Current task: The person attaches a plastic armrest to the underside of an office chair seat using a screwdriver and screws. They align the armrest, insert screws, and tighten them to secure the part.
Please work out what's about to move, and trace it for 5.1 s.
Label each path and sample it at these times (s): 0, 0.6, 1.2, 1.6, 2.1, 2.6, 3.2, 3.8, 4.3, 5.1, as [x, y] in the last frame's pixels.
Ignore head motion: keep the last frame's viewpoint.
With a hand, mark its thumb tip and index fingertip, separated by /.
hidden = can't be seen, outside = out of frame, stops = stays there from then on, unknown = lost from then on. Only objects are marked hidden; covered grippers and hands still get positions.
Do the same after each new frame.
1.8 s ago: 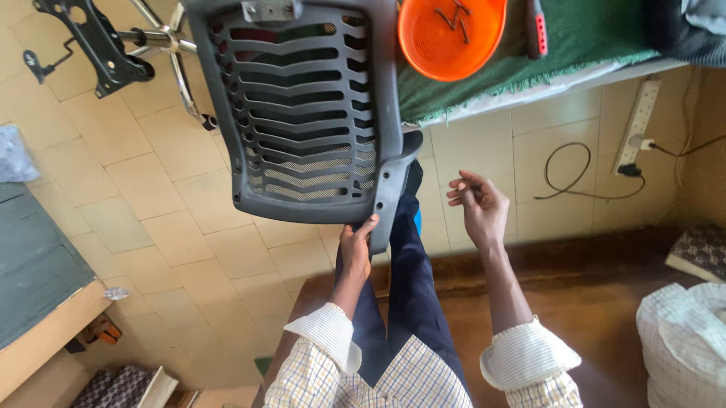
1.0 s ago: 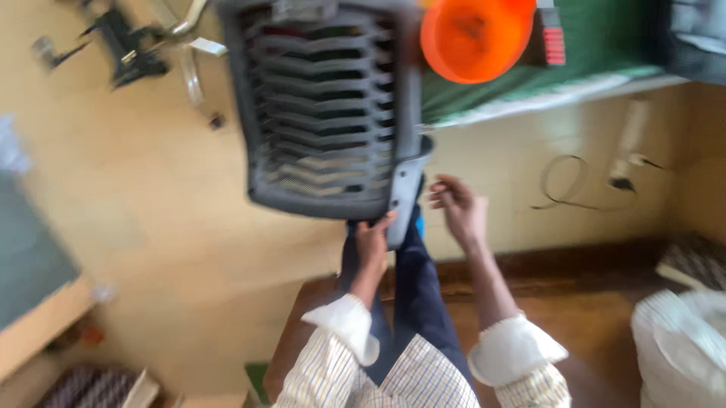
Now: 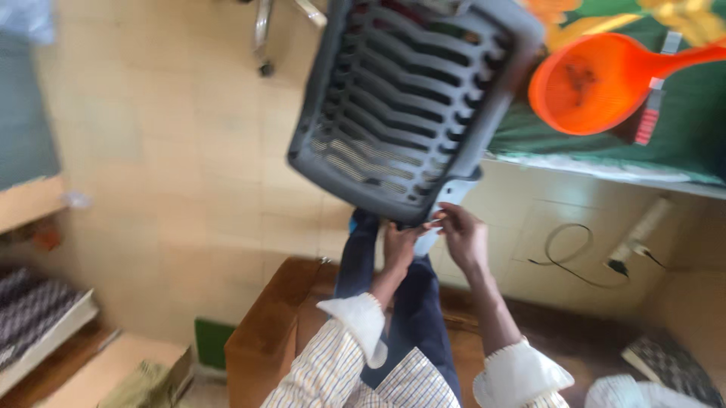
gray slatted chair backrest: [408, 102] [395, 100] [400, 96] [326, 141] [357, 106] [365, 97] [365, 87] [366, 88] [361, 93] [376, 83]
gray plastic loop armrest: [448, 202] [441, 204] [436, 209] [411, 232] [408, 214] [416, 201] [413, 199] [413, 200] [411, 201] [418, 195]
orange strainer with screws: [590, 84] [590, 84] [590, 84] [590, 84] [590, 84] [590, 84] [590, 84] [627, 16] hidden hidden
black hex key: hidden hidden hidden [491, 73] [491, 73] [491, 73] [514, 115] hidden hidden hidden
left hand: [430, 226]/[418, 212] [426, 226]/[413, 220] [409, 234]/[400, 223] [355, 268]/[359, 251] [381, 241]/[380, 235] [393, 224]/[390, 219] [391, 219]/[384, 211] [392, 220]/[380, 213] [391, 223]/[382, 216] [397, 213]/[395, 208]
right hand: [446, 216]/[442, 203] [463, 152]/[488, 132] [469, 110]/[485, 97] [363, 159]/[377, 144] [432, 104]/[445, 96] [486, 98]/[491, 105] [510, 134]/[531, 112] [618, 71]/[628, 57] outside [452, 119]/[445, 128]

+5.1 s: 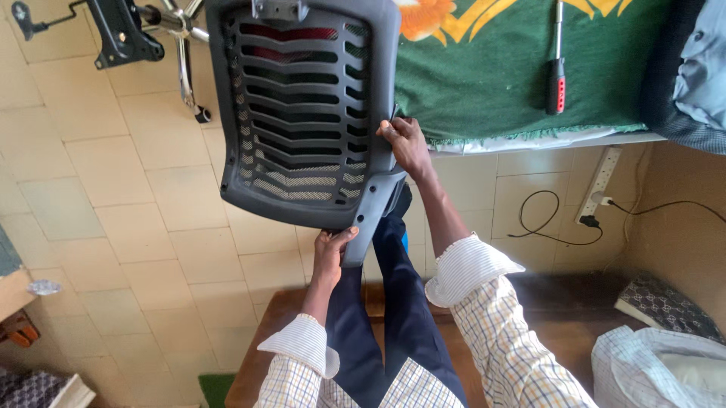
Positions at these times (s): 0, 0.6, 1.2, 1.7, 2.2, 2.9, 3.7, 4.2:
gray slatted chair backrest: [301, 108] [328, 121] [321, 126] [316, 129] [310, 116] [319, 123] [320, 132] [321, 135]
gray plastic loop armrest: [372, 206] [424, 217] [429, 213] [416, 214] [403, 210] stops
black hex key: hidden [452, 100] [459, 215] [448, 219] [430, 205] hidden hidden hidden
left hand: [355, 230]/[354, 225] [408, 246]/[409, 237] [411, 234]/[407, 224] [375, 222]/[378, 215] [364, 223]/[368, 217] [384, 238]/[385, 232] [384, 237]/[381, 227] [393, 231]/[389, 223]
right hand: [386, 124]/[383, 133] [444, 99]/[436, 112] [451, 215]/[444, 205] [433, 214]/[434, 204] [417, 213]/[422, 205] stops

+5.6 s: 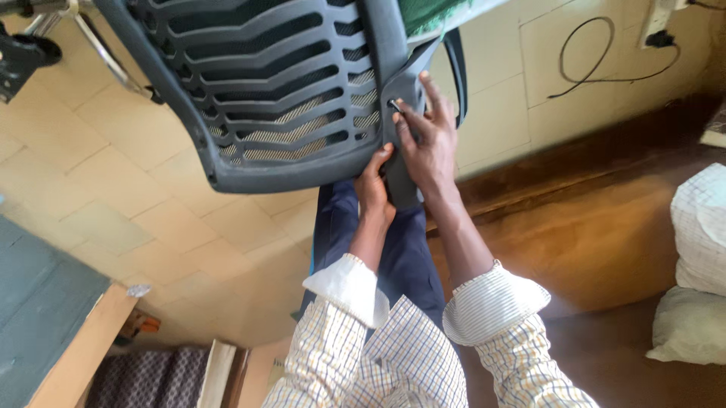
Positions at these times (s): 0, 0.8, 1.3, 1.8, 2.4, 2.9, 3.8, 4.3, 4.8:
gray slatted chair backrest: [267, 62] [247, 41] [259, 29] [265, 48] [266, 61] [264, 41] [269, 68] [260, 36] [252, 20]
gray plastic loop armrest: [403, 119] [406, 129] [408, 129] [407, 127] [405, 130] [406, 117] [406, 136] [407, 126] [405, 125]
black hex key: [397, 108] hidden hidden hidden hidden hidden hidden [447, 131] hidden
small dark screw: hidden hidden hidden hidden hidden hidden hidden [435, 106] [398, 105]
left hand: [388, 148]/[389, 142] [396, 151]/[388, 147] [397, 150]/[390, 143] [398, 154]/[387, 148] [395, 154]/[400, 155] [396, 143]/[403, 145] [398, 159]/[397, 157] [396, 148]/[386, 141] [396, 145]/[392, 139]
right hand: [403, 116]/[405, 99] [502, 0]/[492, 3] outside outside outside outside outside [439, 100]/[435, 108] [405, 107]/[407, 108]

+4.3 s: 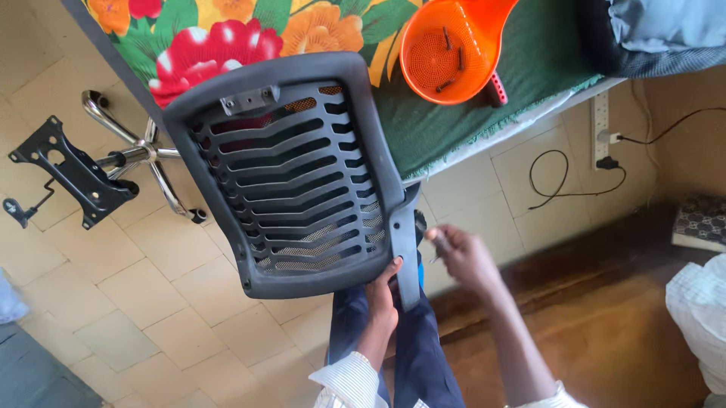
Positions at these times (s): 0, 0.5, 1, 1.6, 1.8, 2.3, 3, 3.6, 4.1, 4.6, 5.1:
gray slatted chair backrest: [289, 179] [285, 171] [286, 169] [290, 168] [290, 171] [302, 172] [295, 173] [301, 178] [298, 183] stops
gray plastic loop armrest: [404, 241] [402, 240] [405, 239] [405, 227] [405, 229] [408, 228] [407, 231] [406, 230] [402, 228] stops
black hex key: [437, 252] hidden hidden hidden hidden [422, 224] [406, 224] [404, 224] [402, 223] stops
small dark screw: [425, 232] [396, 227] [398, 222] [398, 220] [398, 218] [400, 214] [398, 220] [394, 219] [390, 216] stops
left hand: [397, 260]/[387, 252] [396, 258]/[392, 251] [398, 256]/[393, 250] [396, 253]/[399, 248] [398, 252]/[398, 248] [401, 248]/[400, 244] [402, 249]/[401, 243] [402, 248]/[405, 241] [401, 248]/[407, 241] [399, 249]/[405, 241] [397, 248]/[399, 239]
right hand: [428, 229]/[425, 233] [402, 230]/[403, 229] [399, 223]/[404, 225] [403, 217]/[405, 221] [404, 215]/[407, 220] [431, 225]/[421, 220] [412, 232]/[411, 217] [406, 229]/[404, 215] [405, 228]/[406, 215] [405, 225]/[406, 214] [400, 228]/[398, 215]

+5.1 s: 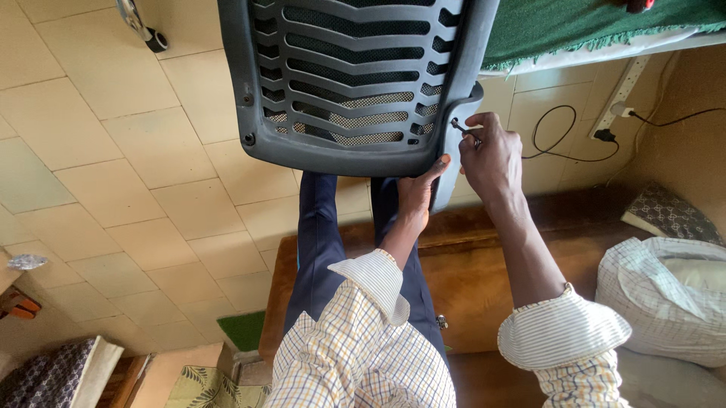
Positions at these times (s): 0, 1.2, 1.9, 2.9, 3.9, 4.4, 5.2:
gray slatted chair backrest: [355, 45] [350, 50] [349, 55] [291, 74] [289, 79] [289, 79] [398, 67]
gray plastic loop armrest: [453, 142] [456, 141] [454, 142] [448, 137] [450, 139] [448, 143] [454, 158]
black hex key: [467, 133] [470, 132] [464, 138] [460, 123] [464, 125] [470, 131] [481, 145]
small dark screw: [455, 122] [456, 122] [455, 124] [444, 120] [447, 119] [452, 124] [465, 141]
left hand: [447, 161]/[440, 154] [450, 160]/[442, 157] [448, 162]/[444, 155] [442, 161]/[443, 158] [449, 163]/[445, 156] [451, 164]/[441, 157] [462, 186]/[458, 178]
right hand: [469, 139]/[472, 123] [477, 139]/[480, 130] [454, 151]/[459, 130] [462, 126]/[461, 119] [473, 138]/[471, 118] [486, 126]/[486, 116] [497, 152]/[495, 141]

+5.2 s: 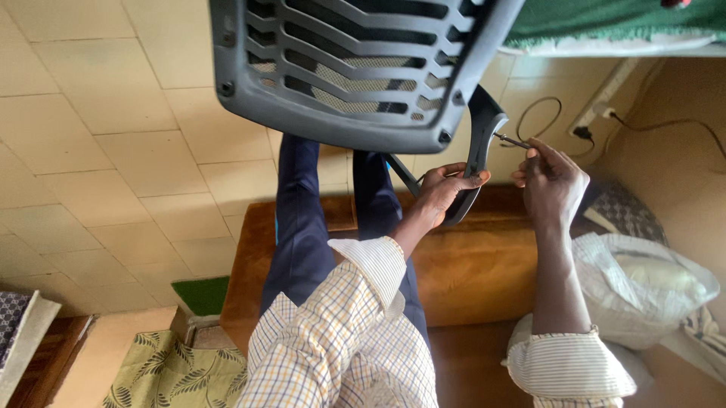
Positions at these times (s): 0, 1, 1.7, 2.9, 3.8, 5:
gray plastic loop armrest: [476, 150] [512, 225] [512, 325] outside outside [586, 296]
black hex key: [514, 142] [549, 265] [551, 378] outside outside [676, 356]
small dark screw: [498, 135] [541, 250] [544, 358] hidden outside [659, 332]
left hand: [483, 180]/[476, 171] [525, 289]/[505, 263] [528, 400]/[499, 362] outside outside [611, 377]/[601, 343]
right hand: [531, 151]/[530, 140] [566, 280]/[550, 263] [577, 388]/[564, 375] outside outside [684, 380]/[696, 372]

